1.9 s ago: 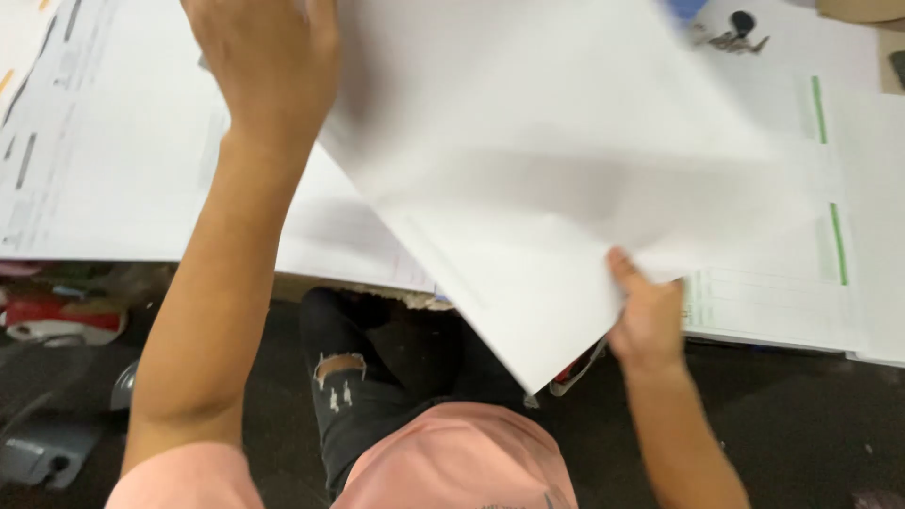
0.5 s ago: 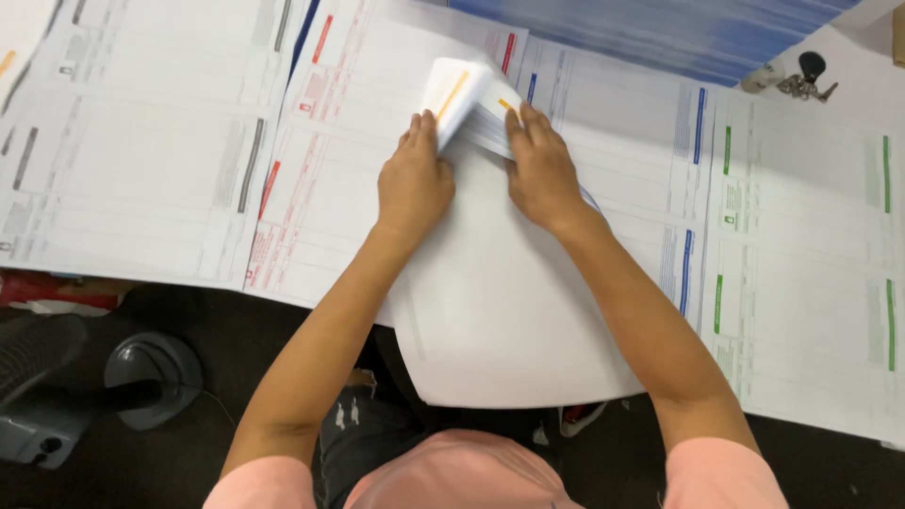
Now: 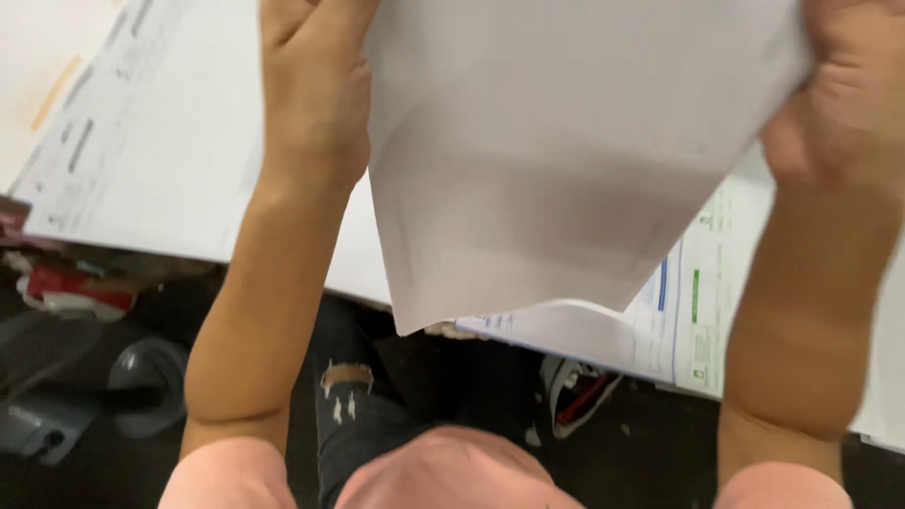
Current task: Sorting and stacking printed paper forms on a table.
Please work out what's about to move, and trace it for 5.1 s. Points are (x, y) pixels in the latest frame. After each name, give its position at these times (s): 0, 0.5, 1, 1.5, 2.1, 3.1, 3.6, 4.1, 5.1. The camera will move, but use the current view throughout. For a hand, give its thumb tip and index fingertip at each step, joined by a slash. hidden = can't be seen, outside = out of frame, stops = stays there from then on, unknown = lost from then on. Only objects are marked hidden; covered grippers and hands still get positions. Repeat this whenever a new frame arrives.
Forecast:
stack of white paper forms: (566, 127) (639, 105) (577, 120) (443, 193) (540, 234) (563, 148) (592, 224) outside outside
left hand: outside/(383, 18) outside/(423, 52) (443, 148)/(454, 134) (435, 234)/(439, 230) (381, 171)/(385, 185) (340, 135)/(321, 110) (437, 123)/(436, 124) (656, 149)/(672, 123) (603, 206)/(609, 199)
right hand: (806, 26)/(816, 38) outside (715, 72)/(688, 61) (577, 247)/(572, 229) (670, 241)/(671, 225) (758, 253)/(783, 245) (695, 376)/(695, 348) outside outside

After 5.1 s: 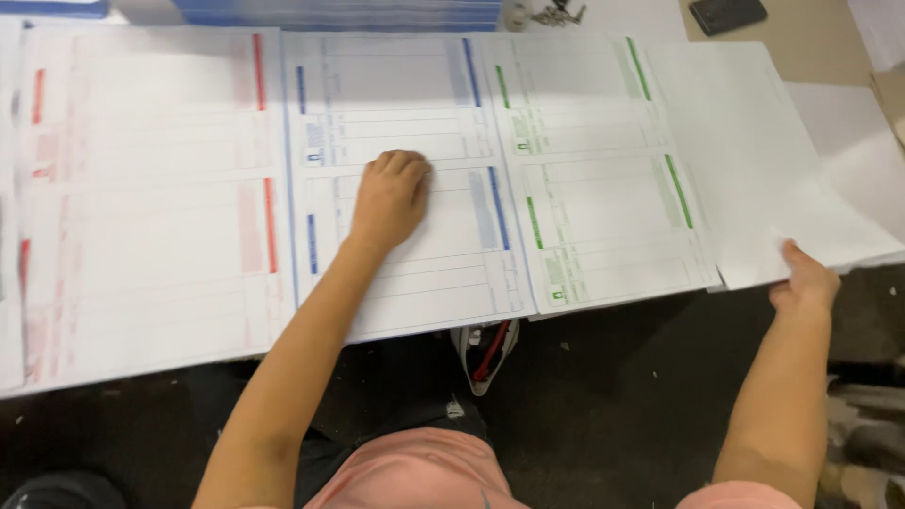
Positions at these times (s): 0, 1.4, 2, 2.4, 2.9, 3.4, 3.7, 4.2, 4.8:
set of forms with orange-printed top sheet: hidden outside outside outside outside outside (78, 232) (103, 208) (114, 206)
left hand: (426, 178)/(430, 169) outside outside outside outside outside (170, 403)/(169, 364) (79, 338)/(75, 327) outside
right hand: (784, 247)/(800, 234) (190, 238)/(181, 216) (196, 242)/(190, 222) (193, 242)/(187, 221) (200, 245)/(190, 225) (194, 226)/(197, 213) (214, 242)/(235, 173) (184, 328)/(177, 301) (182, 365)/(175, 350)

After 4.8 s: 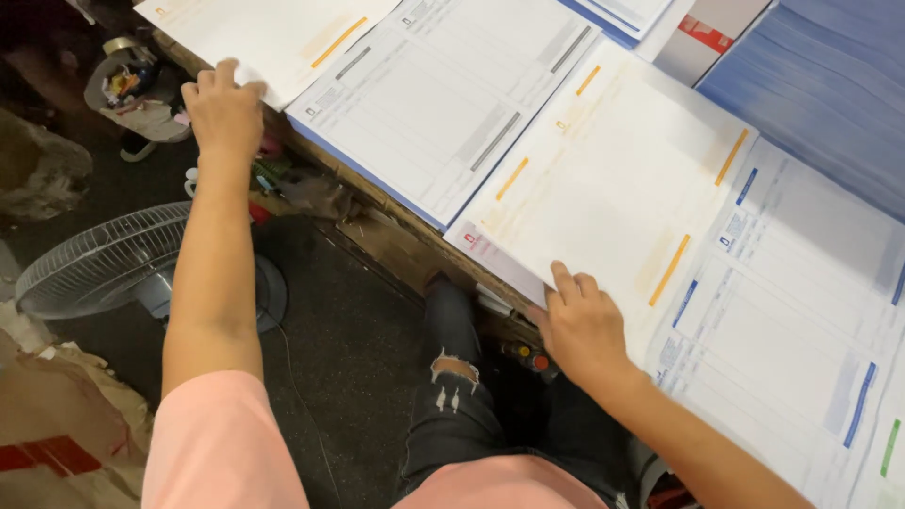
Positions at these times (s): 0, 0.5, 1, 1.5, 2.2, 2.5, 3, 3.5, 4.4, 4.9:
set of forms with orange-printed top sheet: (615, 184) (614, 172) (631, 184) (667, 221) (787, 292) (790, 303) (886, 308) outside outside outside
set of forms with orange-printed top sheet: (269, 31) (272, 25) (333, 41) (422, 79) (529, 124) (576, 176) (676, 218) (874, 304) (863, 324) (850, 340)
left hand: (255, 106)/(249, 79) (244, 65)/(228, 65) (383, 128)/(392, 124) (403, 210)/(411, 191) (437, 138)/(432, 141) (556, 254)/(574, 249) (578, 321)/(584, 315) (625, 314)/(623, 306) (640, 372)/(692, 366) (697, 426)/(698, 417)
right hand: (544, 310)/(549, 297) (549, 288)/(554, 289) (646, 236)/(650, 225) (635, 355)/(645, 355) (721, 422)/(721, 408) (750, 406)/(761, 405) (847, 421)/(855, 447) outside outside outside

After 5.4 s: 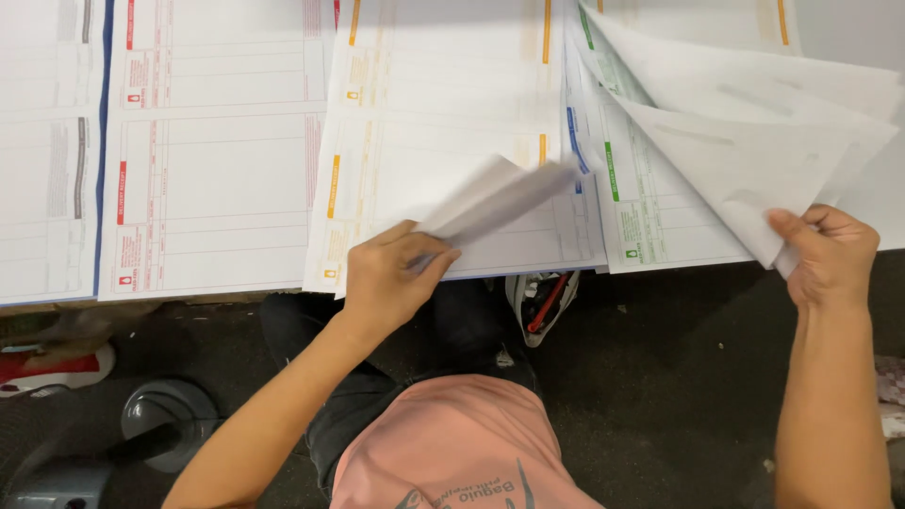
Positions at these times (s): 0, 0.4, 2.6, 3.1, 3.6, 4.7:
set of forms with orange-printed top sheet: (735, 106) (766, 109) hidden hidden (667, 127) (708, 128)
set of forms with orange-printed top sheet: hidden hidden outside outside outside (113, 217)
left hand: (447, 256)/(447, 250) (448, 270)/(453, 267) outside (61, 304)/(53, 299) (14, 288)/(0, 279) (286, 304)/(286, 302)
right hand: (770, 220)/(776, 224) (841, 187)/(876, 159) unknown

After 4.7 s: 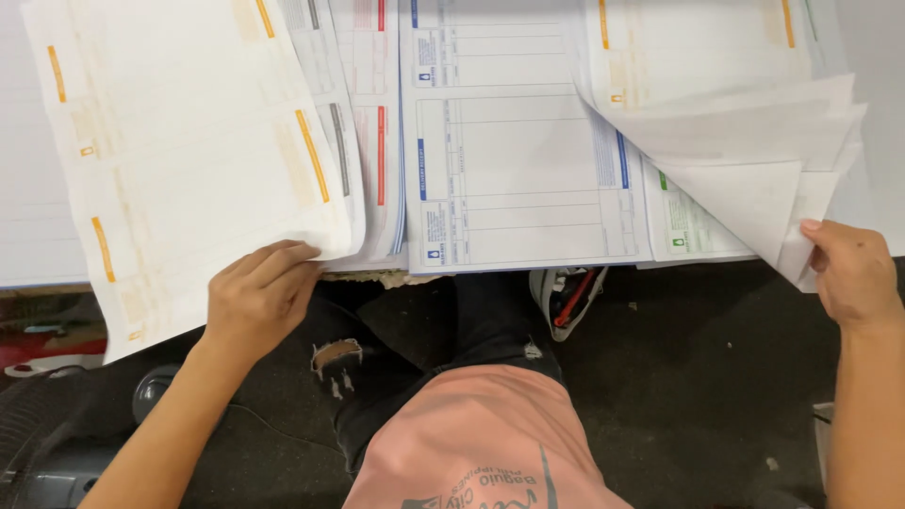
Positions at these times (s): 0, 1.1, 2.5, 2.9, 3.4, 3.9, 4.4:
set of forms with orange-printed top sheet: (721, 106) (794, 105) (870, 51) (649, 225) (678, 109) (674, 85) (719, 38)
set of forms with orange-printed top sheet: (191, 141) (468, 108) (562, 105) (575, 25) (536, 139) (541, 66) hidden
left hand: (314, 267)/(314, 265) (550, 266)/(549, 265) (630, 269)/(632, 262) (625, 250)/(631, 235) (632, 240)/(632, 234) (646, 232)/(656, 222) (324, 233)/(309, 212)
right hand: (816, 237)/(816, 272) (858, 192)/(860, 180) (789, 191)/(811, 201) (723, 368)/(756, 381) (661, 241)/(673, 235) (746, 217)/(762, 229) (760, 200)/(764, 188)

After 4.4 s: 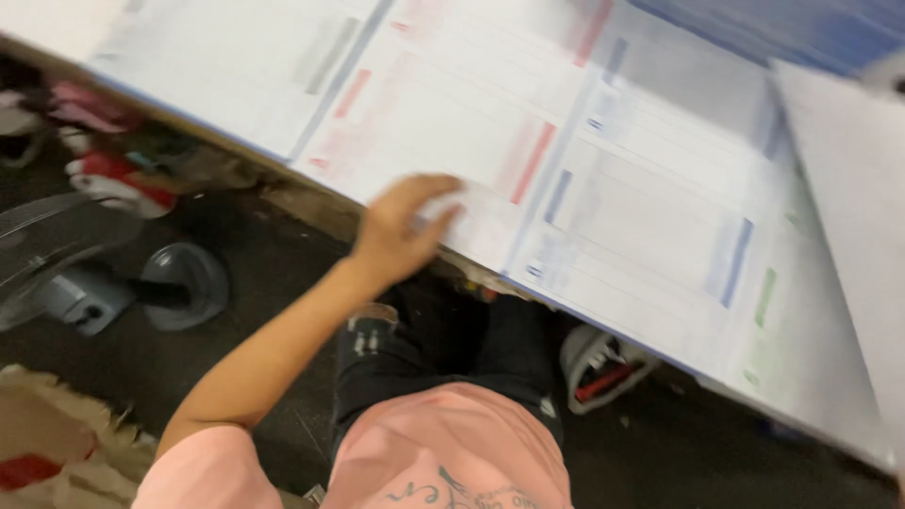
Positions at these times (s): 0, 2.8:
set of forms with orange-printed top sheet: (855, 212) (745, 235)
left hand: (454, 208)/(454, 185) (237, 152)/(245, 133)
right hand: (832, 369)/(840, 361) (758, 381)/(743, 364)

